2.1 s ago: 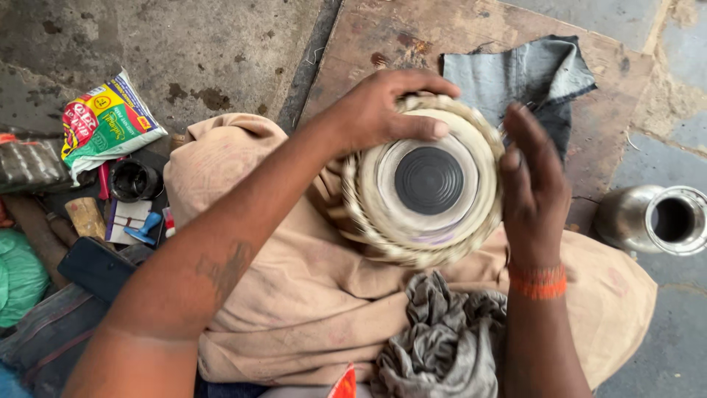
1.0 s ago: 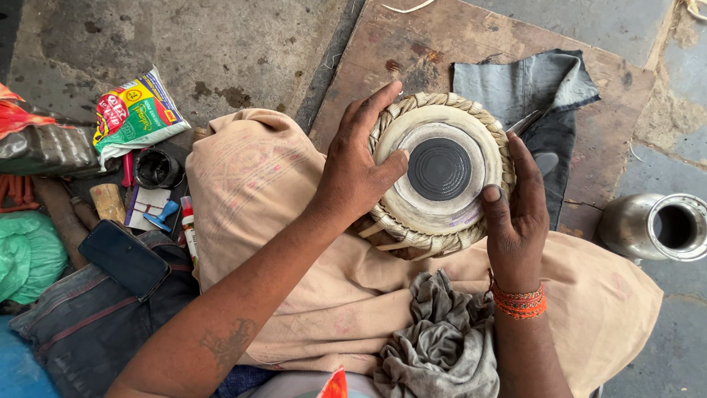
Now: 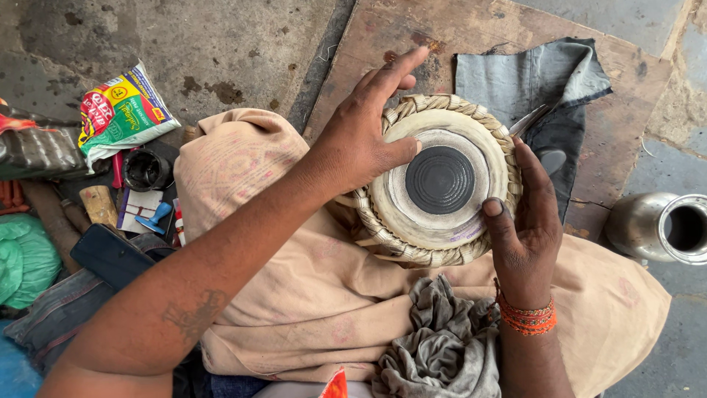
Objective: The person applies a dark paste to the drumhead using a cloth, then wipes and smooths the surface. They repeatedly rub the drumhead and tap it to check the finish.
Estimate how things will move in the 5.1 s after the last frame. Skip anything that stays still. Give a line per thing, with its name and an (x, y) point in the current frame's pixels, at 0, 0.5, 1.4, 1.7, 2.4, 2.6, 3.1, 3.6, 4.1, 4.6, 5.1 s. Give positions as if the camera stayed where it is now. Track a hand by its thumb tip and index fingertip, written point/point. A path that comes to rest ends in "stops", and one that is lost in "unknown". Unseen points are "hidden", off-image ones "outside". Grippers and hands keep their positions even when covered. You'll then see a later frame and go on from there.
left hand: (418, 149)/(420, 46) (429, 145)/(447, 71) (414, 150)/(427, 64) (423, 148)/(443, 63) (422, 111)/(406, 97) (403, 134)/(382, 95) (408, 157)/(406, 78) (416, 148)/(418, 62) (434, 147)/(474, 39) (483, 178)/(517, 128) (422, 141)/(416, 89)
right hand: (486, 198)/(520, 147) (485, 204)/(522, 150) (486, 200)/(521, 148) (485, 202)/(521, 148) (530, 177)/(553, 136) (515, 187)/(540, 141) (501, 194)/(530, 146) (497, 196)/(527, 147) (496, 203)/(527, 152) (503, 203)/(533, 152) (515, 189)/(542, 141)

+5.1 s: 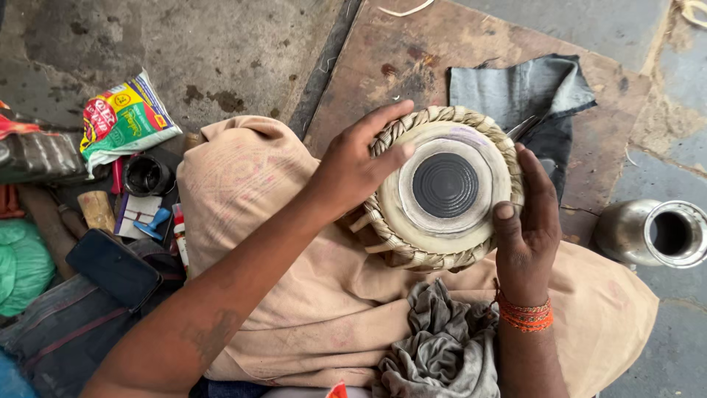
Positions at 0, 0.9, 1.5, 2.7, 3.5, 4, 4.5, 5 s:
small tabla drum with braided rim and black center: (443, 187) (440, 191) (440, 202) (443, 190) (442, 192) (440, 196) (438, 199) (436, 191)
left hand: (418, 149)/(413, 100) (430, 157)/(451, 59) (465, 177)/(548, 93) (418, 162)/(420, 83) (428, 159)/(434, 75) (435, 161)/(459, 71) (493, 175)/(519, 66) (502, 352)/(556, 283)
right hand: (507, 195)/(532, 150) (492, 207)/(525, 158) (493, 215)/(528, 162) (495, 200)/(525, 153) (491, 204)/(523, 154) (492, 210)/(524, 160) (550, 193)/(526, 160) (539, 181)/(520, 161)

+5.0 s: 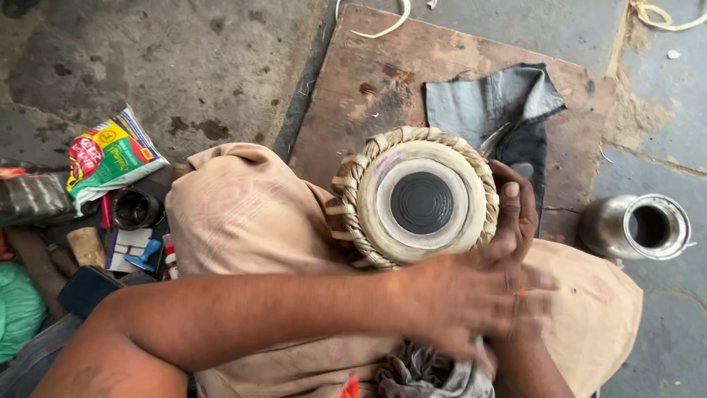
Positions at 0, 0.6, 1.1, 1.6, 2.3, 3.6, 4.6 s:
small tabla drum with braided rim and black center: (419, 202) (416, 204) (417, 193) (422, 199) (429, 200) (427, 195) (447, 213)
smooth dark polishing stone: hidden hidden hidden (520, 171) (634, 312) hidden hidden
left hand: (493, 357)/(538, 284) (453, 150)/(435, 103) (429, 278)/(412, 246) (402, 310)/(415, 243) (430, 264)/(435, 179) (497, 210)/(487, 144) (437, 129)/(445, 139)
right hand: (514, 186)/(495, 167) (509, 184)/(492, 167) (534, 178)/(516, 161) (502, 165)/(534, 142) (661, 291)/(640, 277) outside (398, 227)/(395, 202)

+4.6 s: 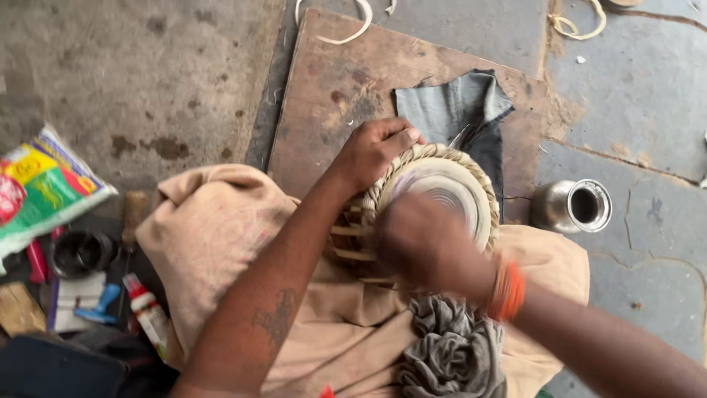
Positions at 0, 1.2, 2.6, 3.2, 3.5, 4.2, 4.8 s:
small tabla drum with braided rim and black center: (425, 212) (422, 215) (413, 214) (418, 217) (415, 213) (411, 205) (411, 202)
left hand: (411, 135)/(416, 144) (431, 149)/(426, 143) (422, 148)/(419, 143) (419, 142)/(416, 141) (414, 136)/(410, 137) (408, 131)/(401, 113) (405, 129)/(394, 134)
right hand: (392, 234)/(390, 211) (429, 228)/(429, 203) (418, 213)/(415, 192) (429, 178)/(428, 156) (419, 175)/(417, 155) (386, 218)/(376, 200) (386, 228)/(378, 215)

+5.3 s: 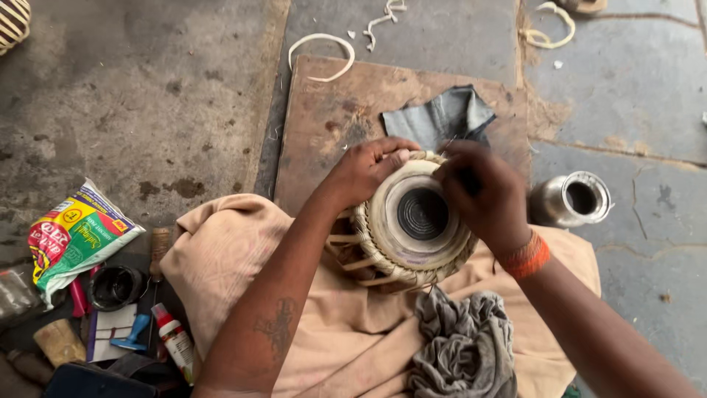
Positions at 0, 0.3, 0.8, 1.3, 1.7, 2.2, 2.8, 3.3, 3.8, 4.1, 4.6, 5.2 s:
smooth dark polishing stone: (467, 180) (464, 193) hidden hidden hidden hidden hidden (409, 155) hidden hidden hidden hidden
left hand: (409, 154)/(417, 149) (406, 154)/(410, 152) (400, 142)/(412, 150) (389, 146)/(394, 150) (396, 151)/(406, 144) (394, 152)/(386, 148) (386, 149)/(400, 151) (389, 142)/(401, 137) (386, 143)/(375, 153) (408, 159)/(404, 142) (397, 157)/(390, 150) (389, 151)/(374, 138)
right hand: (429, 199)/(429, 194) (425, 205)/(428, 196) (386, 202)/(388, 191) (369, 248)/(366, 236) (385, 188)/(388, 175) (374, 224)/(372, 210) (365, 241)/(356, 219) (387, 201)/(385, 188) (384, 234)/(375, 211) (406, 239)/(402, 217) (398, 259)/(388, 242) (406, 229)/(397, 207)

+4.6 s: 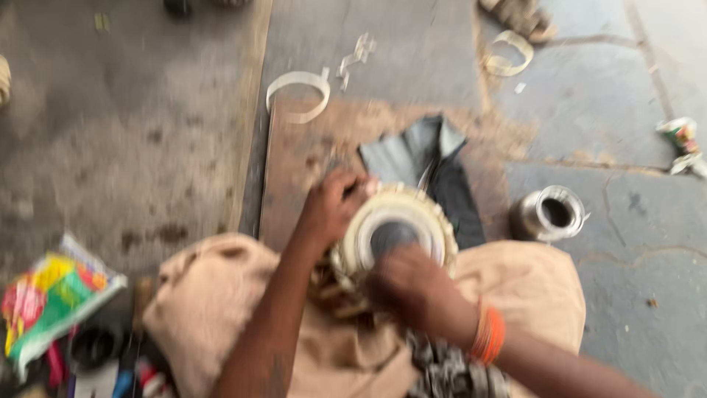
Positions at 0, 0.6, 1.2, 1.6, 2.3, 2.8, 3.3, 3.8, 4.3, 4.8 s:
small tabla drum with braided rim and black center: (393, 245) (392, 238) (397, 243) (394, 242) (394, 244) (397, 235) (397, 239) (394, 239) (396, 231) (385, 237)
left hand: (372, 190)/(366, 183) (365, 184)/(351, 173) (378, 188)/(377, 179) (367, 181)/(361, 179) (370, 173)/(376, 179) (362, 174)/(359, 177) (371, 185)/(377, 174) (361, 169)/(358, 170) (362, 169)/(366, 171) (359, 176)/(347, 173)
right hand: (380, 291)/(370, 275) (387, 259)/(376, 239) (401, 257)/(391, 230) (388, 248)/(379, 222) (380, 199)/(378, 177) (365, 248)/(352, 228) (381, 256)/(369, 236) (368, 223)/(358, 204) (365, 249)/(351, 237) (389, 216)/(383, 202)

